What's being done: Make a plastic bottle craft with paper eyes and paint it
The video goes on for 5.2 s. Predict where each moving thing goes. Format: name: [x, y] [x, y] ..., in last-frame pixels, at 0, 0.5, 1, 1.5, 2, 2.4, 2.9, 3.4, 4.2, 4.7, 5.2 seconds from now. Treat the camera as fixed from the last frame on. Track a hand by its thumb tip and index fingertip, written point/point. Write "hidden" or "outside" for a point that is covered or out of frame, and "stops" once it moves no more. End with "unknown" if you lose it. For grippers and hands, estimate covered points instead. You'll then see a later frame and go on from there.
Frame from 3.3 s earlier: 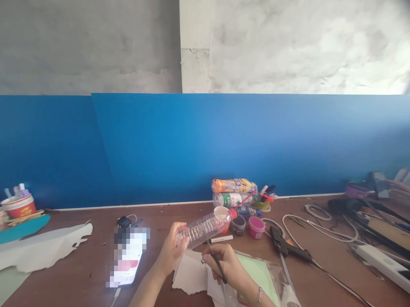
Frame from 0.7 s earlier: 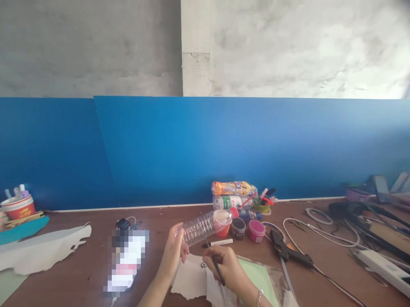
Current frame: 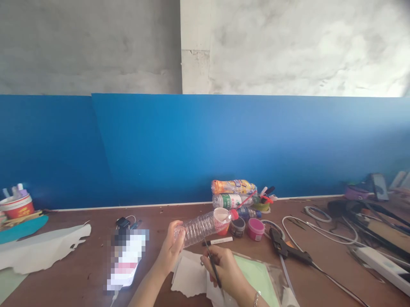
clear ribbed plastic bottle body: [196, 229] [196, 228] [199, 234] [195, 232] [185, 242] [172, 235] [182, 232] [194, 233] [185, 220] stops
black-handled scissors: [211, 261] [213, 259] [214, 260] [208, 262] [208, 280] [218, 255] [217, 258] [214, 271] [226, 282] stops
black paint jar: [238, 228] [238, 228] [238, 228] [238, 228] [238, 228] [238, 228] [238, 228] [238, 228] [237, 222] [235, 221] [230, 221]
black paint jar lid: [238, 223] [238, 223] [238, 223] [238, 223] [238, 223] [238, 223] [238, 223] [238, 223] [236, 218] [235, 219] [230, 219]
left hand: [184, 229]/[184, 225] [182, 228]/[182, 224] [188, 233]/[187, 228] [180, 235]/[179, 230] [169, 241]/[167, 241] [166, 229]/[171, 233] [179, 230]/[181, 230] [199, 241]/[189, 229] [221, 249]/[223, 231] [227, 225]/[206, 203] [220, 221]/[202, 203]
right hand: [202, 258]/[205, 266] [198, 258]/[199, 257] [204, 256]/[205, 262] [194, 258]/[196, 263] [192, 273]/[195, 281] [206, 257]/[200, 257] [209, 267]/[213, 259] [212, 284]/[210, 266] [234, 226]/[235, 219] [232, 225]/[235, 221] [226, 226]/[227, 220]

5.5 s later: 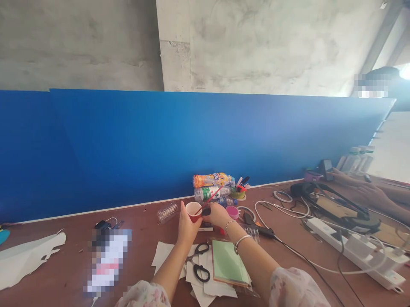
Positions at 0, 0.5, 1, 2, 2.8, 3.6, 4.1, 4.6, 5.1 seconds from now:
black paint jar: [206, 211] [206, 212] [206, 213] [205, 212] [207, 214] [203, 225] [204, 227] [206, 232] [204, 228]
black paint jar lid: [206, 210] [206, 211] [206, 212] [205, 210] [207, 210] [204, 221] [207, 221] stops
red paintbrush: [210, 199] [204, 196] stops
left hand: [199, 218]/[182, 202] [193, 217]/[185, 206] [191, 218]/[183, 204] [194, 215]/[187, 201] [193, 214]/[196, 211] [208, 230]/[202, 216] [214, 236]/[210, 225] [215, 241]/[211, 231] [214, 238]/[211, 223]
right hand: [204, 218]/[205, 209] [202, 219]/[208, 210] [203, 220]/[206, 211] [204, 220]/[205, 210] [205, 216]/[207, 210] [207, 219]/[208, 215] [202, 218]/[205, 219] unknown

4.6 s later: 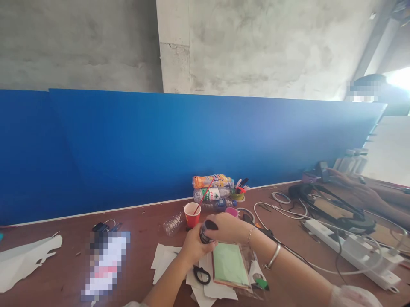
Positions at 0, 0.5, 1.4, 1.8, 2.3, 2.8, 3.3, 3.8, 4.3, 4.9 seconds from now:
black paint jar: [206, 234] [204, 230] [204, 228] [202, 221] [215, 208] [205, 214] stops
black paint jar lid: [208, 222] [210, 222] [218, 216] [213, 229] [213, 229] [210, 231] [208, 232] [205, 229] [205, 230] hidden
pink paint jar: [231, 213] [231, 213] [231, 213] [231, 213] [231, 213] [231, 213] [231, 213] [231, 213] [230, 212] [215, 226]
pink paint jar lid: [231, 211] [231, 211] [231, 211] [231, 211] [231, 211] [231, 211] [231, 211] [231, 211] [229, 209] [216, 219]
white marker with black cap: hidden hidden hidden hidden hidden hidden hidden [199, 240] [200, 242] [186, 243]
left hand: [215, 243]/[211, 232] [214, 240]/[211, 224] [211, 235]/[207, 224] [210, 228]/[200, 213] [207, 228]/[198, 211] [201, 232]/[201, 228] [200, 239]/[200, 232] [191, 243]/[198, 239] [189, 242]/[197, 238] [220, 232]/[214, 222]

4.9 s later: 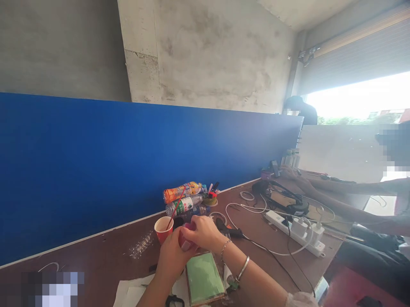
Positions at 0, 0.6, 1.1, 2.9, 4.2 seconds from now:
pink paint jar: [186, 238] [184, 228] [180, 232] [182, 228] [190, 223]
pink paint jar lid: [188, 229] [189, 219] [185, 220] hidden [195, 239]
left hand: [195, 242]/[189, 232] [196, 232]/[192, 224] [192, 239]/[185, 223] [191, 231]/[180, 219] [160, 252]/[163, 239]
right hand: [185, 228]/[192, 231] [184, 219]/[185, 217] [181, 229]/[183, 223] unknown

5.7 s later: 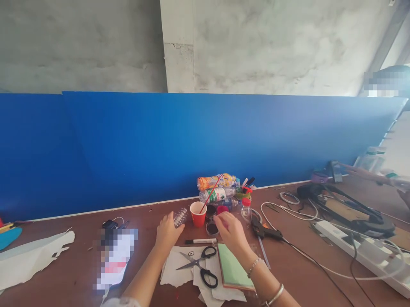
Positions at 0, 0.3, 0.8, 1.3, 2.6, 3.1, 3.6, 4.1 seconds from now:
clear ribbed plastic bottle body: [179, 218] [188, 226] [175, 225] [179, 229] [175, 225] stops
red paintbrush: [209, 196] [209, 196] [209, 196] [211, 194] [208, 201] [215, 205] [211, 235] hidden
left hand: [184, 224]/[176, 212] [193, 233]/[185, 221] [176, 229]/[176, 221] [179, 229]/[181, 225] [178, 229]/[176, 223] [180, 234]/[170, 225] [176, 237]/[164, 222] [184, 249]/[189, 245]
right hand: [216, 217]/[215, 225] [186, 230]/[187, 216] [212, 216]/[205, 219] [208, 190]/[208, 190] [204, 199]/[205, 207] [206, 207]/[206, 212] [203, 247]/[198, 252] [196, 250]/[193, 255]

